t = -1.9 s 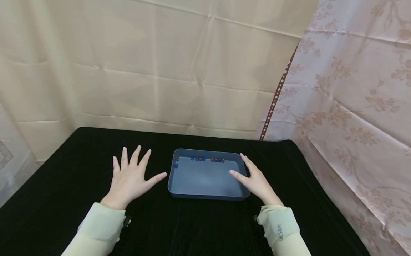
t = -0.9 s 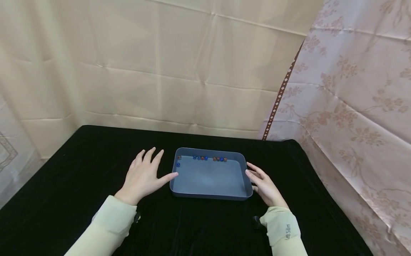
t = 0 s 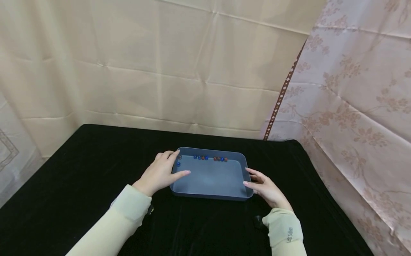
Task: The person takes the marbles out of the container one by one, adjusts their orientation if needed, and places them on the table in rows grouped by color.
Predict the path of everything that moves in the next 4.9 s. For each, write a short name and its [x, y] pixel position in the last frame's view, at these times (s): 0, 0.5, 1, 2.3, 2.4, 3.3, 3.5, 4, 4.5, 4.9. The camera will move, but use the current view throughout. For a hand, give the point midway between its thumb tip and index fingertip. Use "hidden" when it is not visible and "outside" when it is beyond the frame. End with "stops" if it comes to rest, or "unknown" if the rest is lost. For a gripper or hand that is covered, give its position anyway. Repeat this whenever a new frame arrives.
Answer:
dark blue glass marble: [179, 164] hidden hidden hidden hidden hidden hidden [191, 167] [199, 172] [204, 177]
left hand: [184, 161] [184, 165] [183, 166] [182, 166] [182, 166] [188, 168] [189, 168] [194, 171] [202, 175] [207, 180]

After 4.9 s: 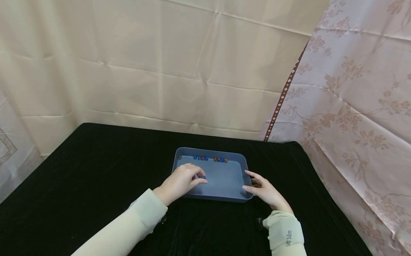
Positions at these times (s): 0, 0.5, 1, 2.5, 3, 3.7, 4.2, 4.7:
dark blue glass marble: [204, 178] [210, 185] [217, 192] [229, 209] [237, 212] stops
left hand: [207, 180] [213, 187] [221, 195] [233, 212] [240, 215] stops

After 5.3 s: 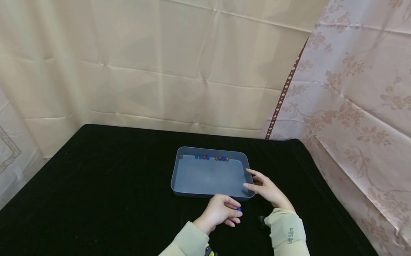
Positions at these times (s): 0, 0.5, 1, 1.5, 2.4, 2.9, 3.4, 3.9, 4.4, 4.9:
left hand: [242, 211] [238, 212] [238, 213] [238, 213] [228, 202] [216, 179] [202, 163] [202, 158] [202, 151] [199, 150]

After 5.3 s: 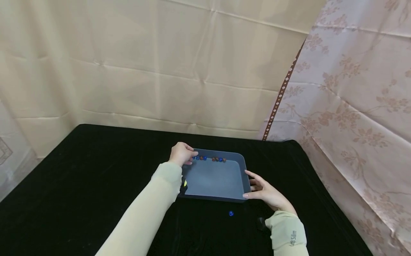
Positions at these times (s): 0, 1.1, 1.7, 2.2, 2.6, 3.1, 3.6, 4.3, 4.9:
translucent blue glass marble: [198, 158] [198, 158] [198, 158] [200, 158] [200, 158] [200, 152] [201, 148] [209, 148] [216, 157]
left hand: [196, 152] [195, 157] [197, 159] [198, 159] [200, 157] [202, 153] [203, 147] [212, 149] [219, 158]

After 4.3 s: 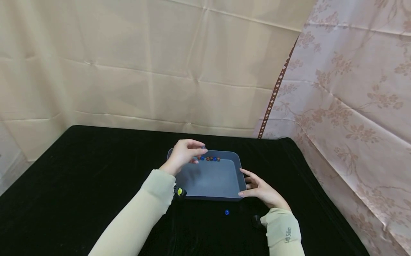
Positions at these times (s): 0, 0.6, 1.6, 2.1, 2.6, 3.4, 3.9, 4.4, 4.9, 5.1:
translucent blue glass marble: [204, 147] [211, 156] [215, 174] [215, 184] [215, 192] [217, 206] [218, 208] stops
left hand: [206, 148] [214, 157] [219, 175] [218, 184] [218, 193] [221, 207] [221, 210] [219, 212] stops

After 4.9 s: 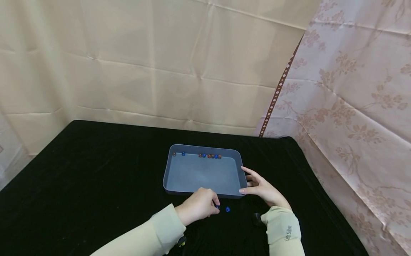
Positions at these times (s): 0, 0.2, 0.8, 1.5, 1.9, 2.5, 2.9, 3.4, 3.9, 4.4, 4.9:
left hand: [220, 210] [219, 211] [219, 211] [217, 207] [218, 198] [222, 182] [222, 171] [221, 159] [214, 148] [207, 143] [199, 143]

